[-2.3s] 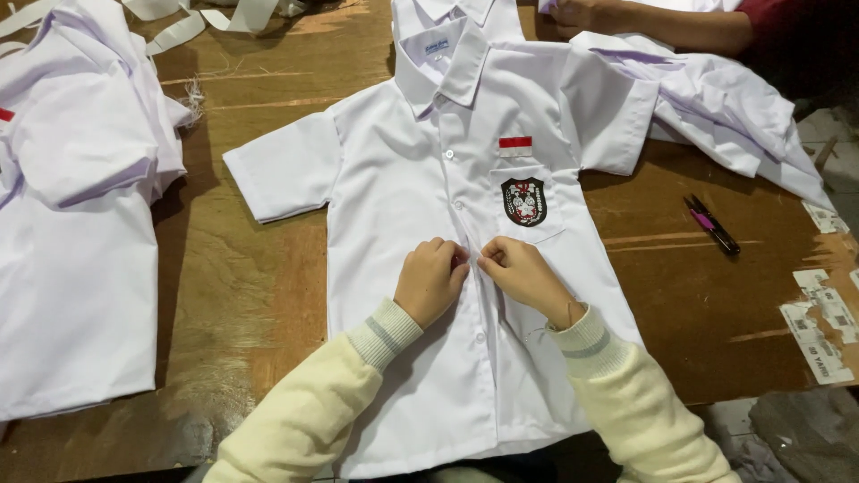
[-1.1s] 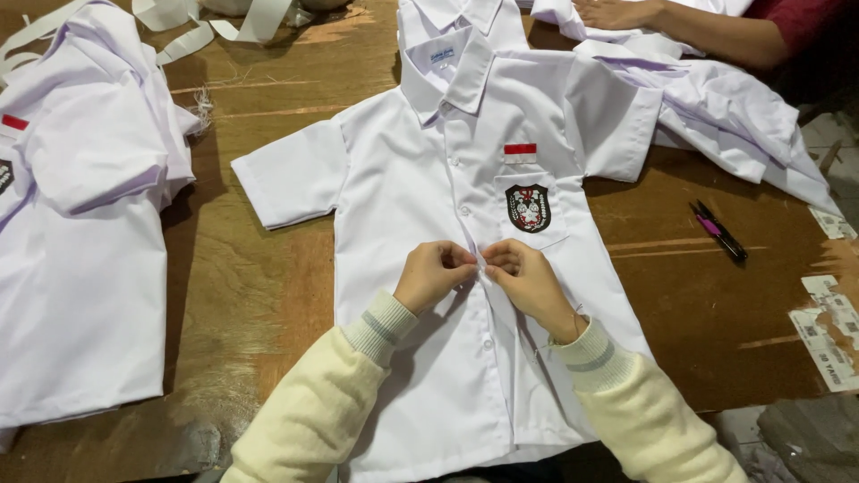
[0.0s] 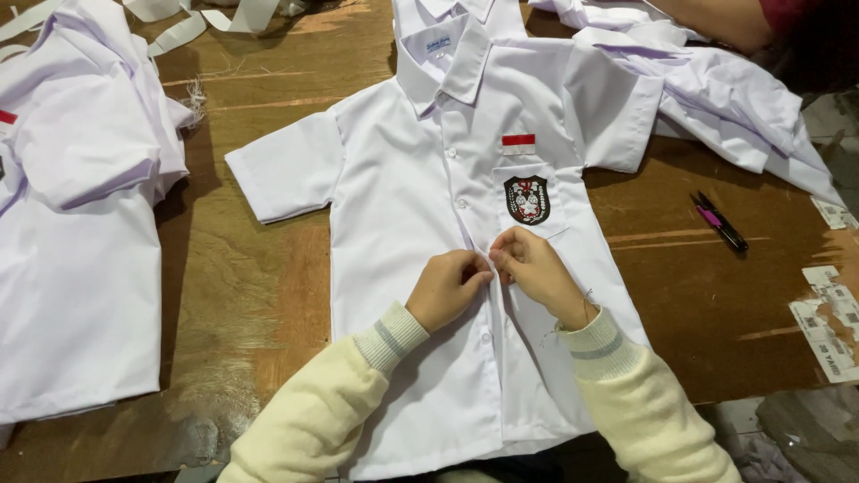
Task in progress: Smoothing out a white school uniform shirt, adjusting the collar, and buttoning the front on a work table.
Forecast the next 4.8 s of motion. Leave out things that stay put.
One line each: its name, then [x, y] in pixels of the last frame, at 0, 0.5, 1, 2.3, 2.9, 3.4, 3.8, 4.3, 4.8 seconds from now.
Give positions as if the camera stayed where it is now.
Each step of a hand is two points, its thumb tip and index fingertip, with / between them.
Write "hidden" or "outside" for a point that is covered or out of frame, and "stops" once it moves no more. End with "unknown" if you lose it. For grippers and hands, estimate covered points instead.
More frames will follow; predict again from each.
left hand: [492, 276]/[484, 275] [447, 228]/[450, 229] [180, 133]/[193, 138] [463, 267]/[461, 258] [481, 265]/[478, 265] [475, 260]/[473, 259] [481, 269]/[476, 269] [482, 267]/[479, 266] [475, 264]/[478, 265]
right hand: [491, 252]/[494, 249] [522, 219]/[520, 219] [544, 207]/[541, 211] [497, 266]/[493, 268] [498, 271]/[489, 269] [500, 271]/[494, 266] [499, 272]/[493, 266] [526, 259]/[527, 241] [711, 232]/[735, 232]

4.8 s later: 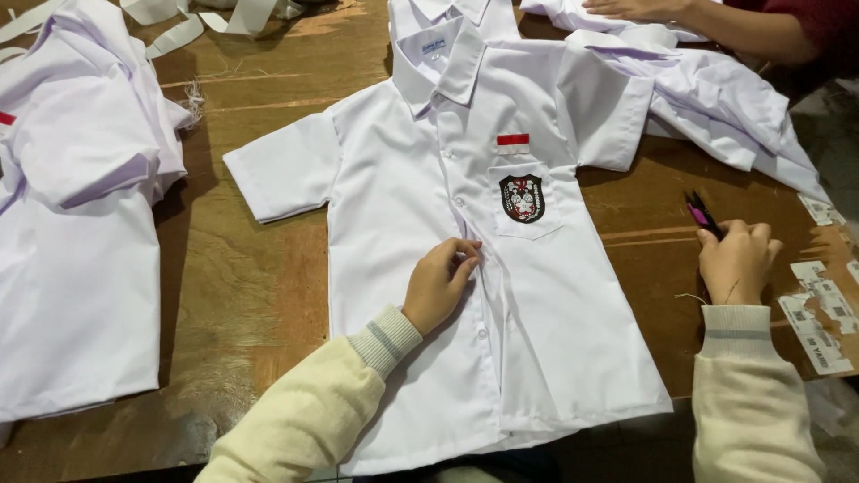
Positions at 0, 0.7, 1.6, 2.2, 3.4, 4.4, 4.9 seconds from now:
black and pink thread snips: [706, 219] [560, 236] [516, 249] [514, 259] [655, 192] [703, 235] [711, 243]
left hand: [472, 261]/[475, 263] [487, 269]/[480, 264] [479, 260]/[476, 262] [480, 259]/[476, 261] [428, 213]/[427, 217] [250, 121]/[241, 142] [473, 284]/[458, 266]
right hand: [702, 229]/[725, 229] [556, 248]/[549, 216] [515, 257]/[513, 237] [516, 265]/[516, 253] [647, 194]/[656, 190] [690, 229]/[723, 226] [484, 268]/[489, 265]

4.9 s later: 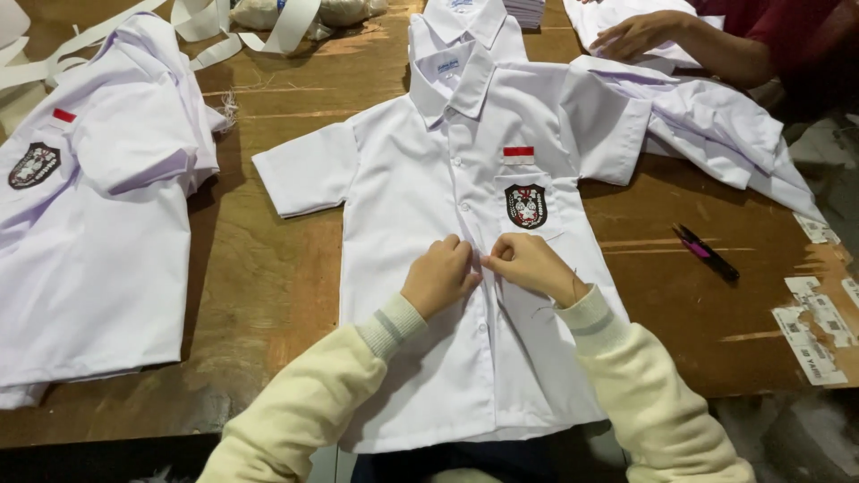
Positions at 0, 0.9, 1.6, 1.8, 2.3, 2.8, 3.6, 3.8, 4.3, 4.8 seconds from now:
left hand: [478, 280]/[465, 262] [472, 261]/[464, 261] [476, 258]/[468, 262] [475, 258]/[469, 262] [472, 255]/[469, 261] stops
right hand: [490, 263]/[494, 262] [482, 260]/[486, 260] [482, 254]/[482, 252] stops

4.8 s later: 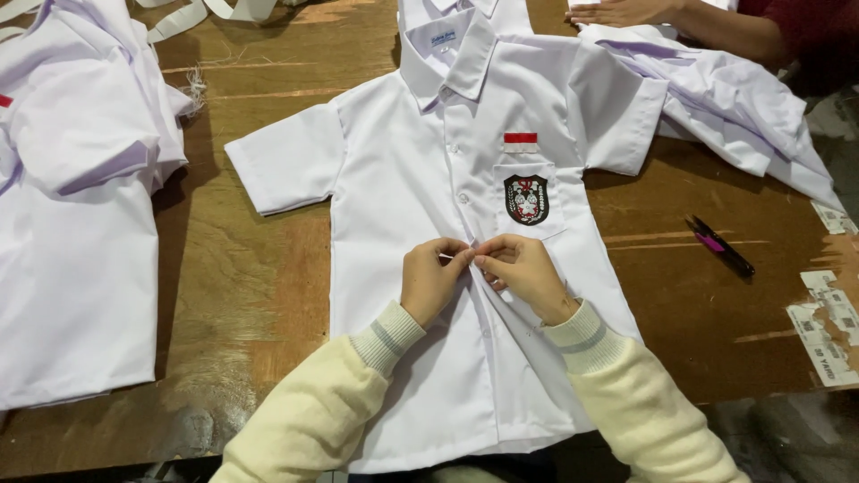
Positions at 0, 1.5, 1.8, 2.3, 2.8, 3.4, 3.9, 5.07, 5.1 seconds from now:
white short-sleeved uniform shirt: [470, 250] [469, 250] [468, 251] [470, 250] [471, 251] [472, 251] [471, 251] [476, 265] [475, 267]
left hand: [472, 252]/[467, 251] [466, 256]/[458, 245] [468, 258]/[474, 252] [476, 265]/[466, 254] [473, 265]/[463, 258] [474, 265]/[461, 256] [475, 262]/[457, 245] [483, 421]/[477, 372] [483, 427]/[478, 377]
right hand: [475, 260]/[479, 253] [477, 256]/[477, 251] [475, 256]/[478, 251] [476, 254]/[478, 252] [479, 254]/[479, 253] [479, 249]/[478, 252] [480, 254]/[478, 253] [481, 369]/[508, 366] [478, 378]/[507, 371]

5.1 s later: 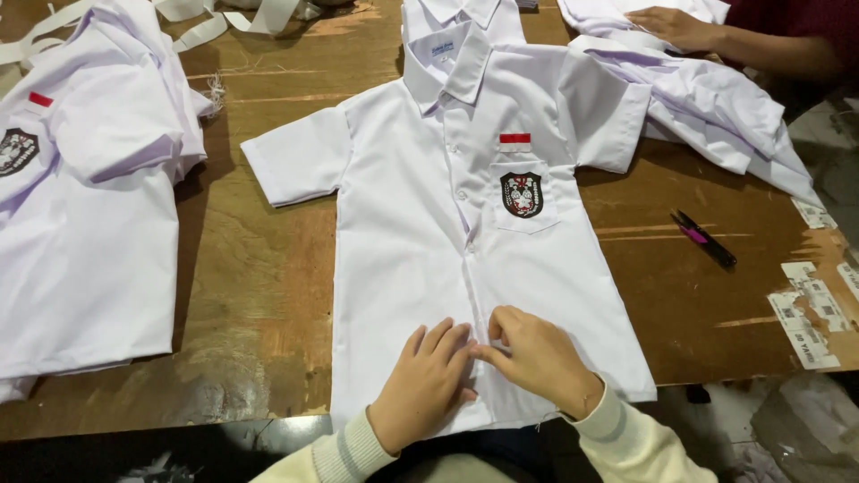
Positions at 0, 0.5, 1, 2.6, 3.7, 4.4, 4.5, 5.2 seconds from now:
left hand: [475, 395]/[471, 347] [472, 391]/[468, 392] [462, 309]/[456, 303] [435, 99]/[441, 80] [393, 186]/[392, 189] [340, 302]/[327, 306] [351, 321]/[328, 301] [407, 307]/[402, 282]
right hand: [471, 349]/[498, 342] [521, 315]/[529, 325] [481, 384]/[495, 362] [492, 381]/[515, 413] [608, 323]/[620, 290] [631, 289]/[641, 298] [629, 308]/[641, 302] [568, 281]/[567, 254]

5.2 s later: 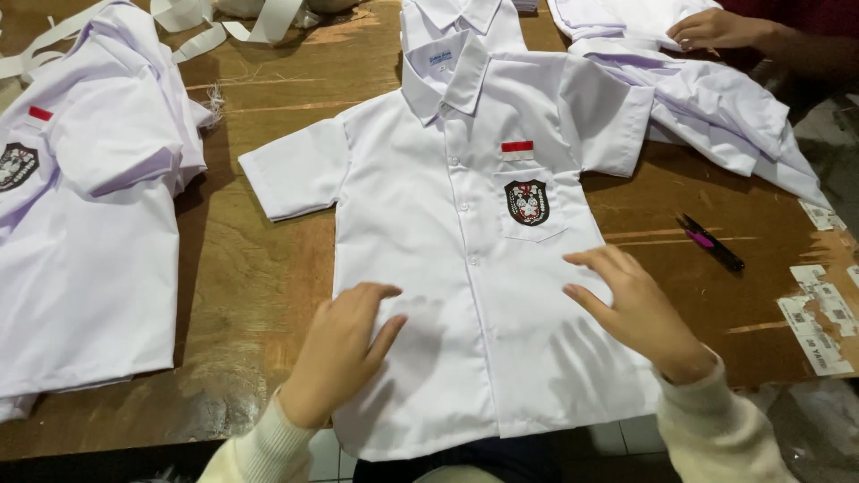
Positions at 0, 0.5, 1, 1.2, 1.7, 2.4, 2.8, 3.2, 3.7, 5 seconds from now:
left hand: [402, 318]/[398, 292] [457, 280]/[463, 256] [459, 283]/[464, 256] [457, 282]/[473, 246] [466, 236]/[479, 215] [476, 231]/[478, 195] [477, 231]/[478, 195] [474, 242]/[481, 206] [461, 428]/[470, 420] [481, 338]/[475, 338]
right hand: [566, 288]/[566, 261] [493, 238]/[496, 235] [574, 184]/[573, 193] [655, 170]/[636, 200] [478, 296]/[477, 249] [478, 385]/[469, 327] [481, 456]/[479, 391] [487, 449]/[477, 395] [494, 407]/[494, 380] [499, 343]/[500, 338]

